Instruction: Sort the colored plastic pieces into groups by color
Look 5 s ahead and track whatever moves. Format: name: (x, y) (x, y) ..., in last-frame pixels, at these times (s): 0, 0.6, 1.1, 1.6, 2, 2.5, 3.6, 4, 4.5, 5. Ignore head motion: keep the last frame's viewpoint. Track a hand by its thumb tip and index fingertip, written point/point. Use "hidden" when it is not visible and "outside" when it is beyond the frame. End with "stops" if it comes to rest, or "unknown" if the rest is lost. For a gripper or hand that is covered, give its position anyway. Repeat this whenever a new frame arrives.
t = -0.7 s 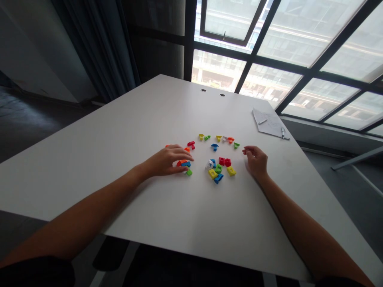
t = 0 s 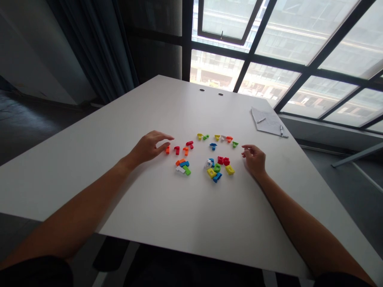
small green plastic piece: (205, 137) (205, 137) (205, 137) (199, 136) (175, 131) (170, 129) hidden hidden hidden hidden
green T-shaped piece: (235, 144) (235, 144) (234, 144) (218, 141) (204, 138) (186, 134) hidden hidden hidden hidden
red plastic block: (220, 160) (220, 160) (220, 160) (214, 152) (204, 144) (185, 131) stops
red plastic block: (226, 161) (226, 161) (226, 161) (222, 155) (183, 138) stops
blue plastic block: (217, 177) (217, 177) (219, 174) (207, 164) (195, 154) (176, 138) stops
green plastic bar: (187, 170) (187, 170) (187, 170) (171, 165) (158, 160) hidden hidden hidden hidden hidden
left hand: (171, 144)/(173, 140) (172, 145)/(175, 144) (219, 191)/(229, 189) (213, 163)/(214, 164) (186, 150)/(189, 148) (179, 162)/(171, 134) (194, 155)/(197, 142) (205, 171)/(208, 155) (204, 184)/(206, 156) (204, 182)/(207, 156)
right hand: (246, 149)/(242, 148) (245, 149)/(242, 147) (233, 139)/(232, 134) (199, 133)/(195, 133) (177, 121)/(174, 127) (191, 156)/(199, 138) (199, 165)/(199, 149) (236, 167)/(233, 153) (220, 178)/(224, 156) (221, 178)/(224, 156)

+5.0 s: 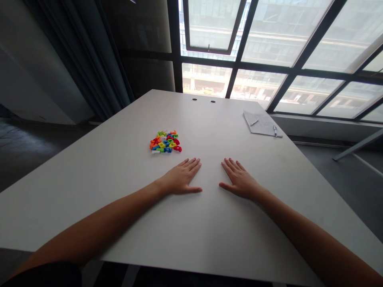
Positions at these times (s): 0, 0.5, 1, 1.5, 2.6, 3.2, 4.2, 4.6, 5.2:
red plastic block: (178, 148) (178, 148) (178, 148) (178, 148) (178, 148) (179, 150) (209, 180) (208, 153) (199, 140)
left hand: (202, 191)/(203, 164) (202, 189)/(202, 163) (202, 187)/(202, 164) (202, 187)/(201, 163) (201, 186)/(202, 164) (179, 151)/(182, 149) (210, 182)/(215, 171) (198, 169)/(199, 169) (198, 172)/(200, 174)
right hand: (218, 185)/(220, 161) (218, 184)/(221, 162) (218, 184)/(221, 162) (219, 181)/(220, 163) (223, 176)/(220, 164) (238, 170)/(230, 167) (213, 184)/(209, 180) (211, 155)/(206, 154) (201, 143)/(202, 130)

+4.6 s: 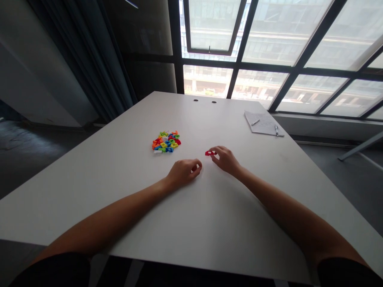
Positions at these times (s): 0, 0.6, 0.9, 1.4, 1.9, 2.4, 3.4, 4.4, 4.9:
red plastic block: (178, 142) (178, 142) (178, 142) (177, 141) (195, 146) (199, 142) stops
red plastic block: (209, 153) (199, 139) stops
left hand: (200, 169)/(201, 168) (200, 172)/(201, 173) (200, 172)/(202, 173) (201, 172)/(203, 172) (201, 172)/(204, 173) (201, 172)/(204, 173) (201, 173)/(203, 172) (172, 146)/(172, 141) (174, 146)/(174, 142)
right hand: (213, 154)/(208, 154) (203, 143)/(203, 131) (204, 141)/(203, 133) (184, 145)/(176, 141) (195, 147)/(195, 145) (200, 143)/(198, 139) (176, 143)/(172, 141) (178, 145)/(177, 146) (176, 146)/(175, 145)

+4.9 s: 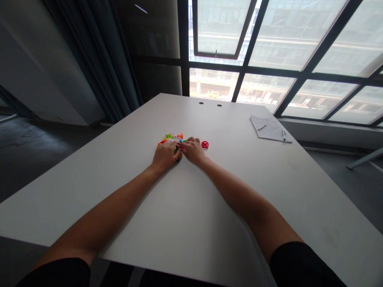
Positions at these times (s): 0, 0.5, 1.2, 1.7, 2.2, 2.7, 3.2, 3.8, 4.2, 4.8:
red L-shaped piece: (180, 146) (200, 154) (204, 151) stops
green plastic block: hidden hidden hidden (179, 149) (179, 149) (179, 149) (188, 155) (203, 167) (222, 147) (220, 144)
left hand: (179, 149)/(180, 145) (177, 150)/(180, 146) (179, 148)/(182, 146) (175, 148)/(181, 145) (171, 148)/(178, 142) (185, 155)/(182, 146) (186, 158)/(192, 150) (196, 168)/(201, 157) (196, 167)/(201, 162) (197, 167)/(201, 163)
right hand: (181, 148)/(180, 148) (203, 156)/(202, 155) (208, 155)/(205, 153) (208, 156)/(205, 154) (207, 158)/(204, 155) (208, 158)/(205, 156) (208, 158)/(204, 156) (204, 170)/(201, 167) (223, 149)/(219, 147) (221, 146)/(218, 140)

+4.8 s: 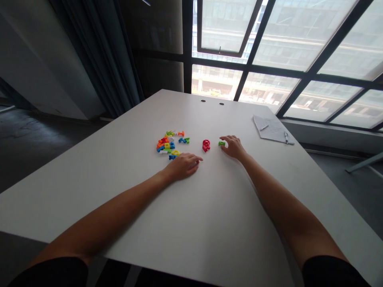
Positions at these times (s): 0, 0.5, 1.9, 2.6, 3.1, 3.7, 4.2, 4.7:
green T-shaped piece: (187, 140) (187, 140) (223, 147) stops
green plastic bar: hidden hidden hidden hidden (168, 148) (190, 156) (199, 166) (221, 149)
left hand: (197, 166)/(202, 162) (197, 166)/(200, 168) (197, 165)/(200, 168) (179, 146)/(185, 145) (171, 153)/(173, 150) (192, 158)/(194, 154) (198, 168)/(196, 162) (178, 145)/(176, 145)
right hand: (223, 146)/(219, 139) (191, 145)/(187, 137) (218, 146)/(225, 141) (221, 147)/(228, 140) (223, 147)/(227, 141) (210, 156)/(209, 151) (203, 169)/(201, 167) (224, 152)/(222, 151)

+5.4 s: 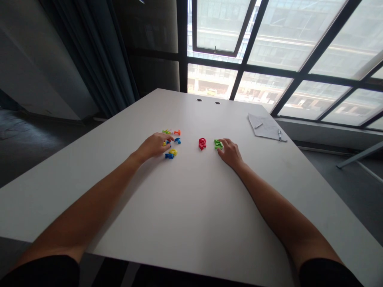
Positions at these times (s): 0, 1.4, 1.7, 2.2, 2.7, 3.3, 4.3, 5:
blue T-shaped piece: (177, 141) (185, 154) (209, 162) (231, 143) stops
blue plastic block: hidden (172, 145) (188, 159) (198, 166) (203, 169) (230, 150) stops
blue plastic block: (169, 155) (169, 155) (169, 155) (169, 155) (169, 155) (169, 155) (173, 158) (205, 165)
left hand: (169, 145)/(173, 142) (173, 148)/(178, 139) (188, 162)/(197, 153) (199, 172)/(204, 159) (201, 174)/(205, 155) (201, 172)/(205, 158) (174, 159)/(172, 157) (205, 166)/(199, 164)
right hand: (219, 149)/(217, 141) (185, 158)/(184, 153) (209, 167)/(206, 161) (232, 146)/(232, 135) (203, 173)/(202, 162) (227, 150)/(235, 142) (232, 150)/(232, 141) (203, 171)/(202, 163)

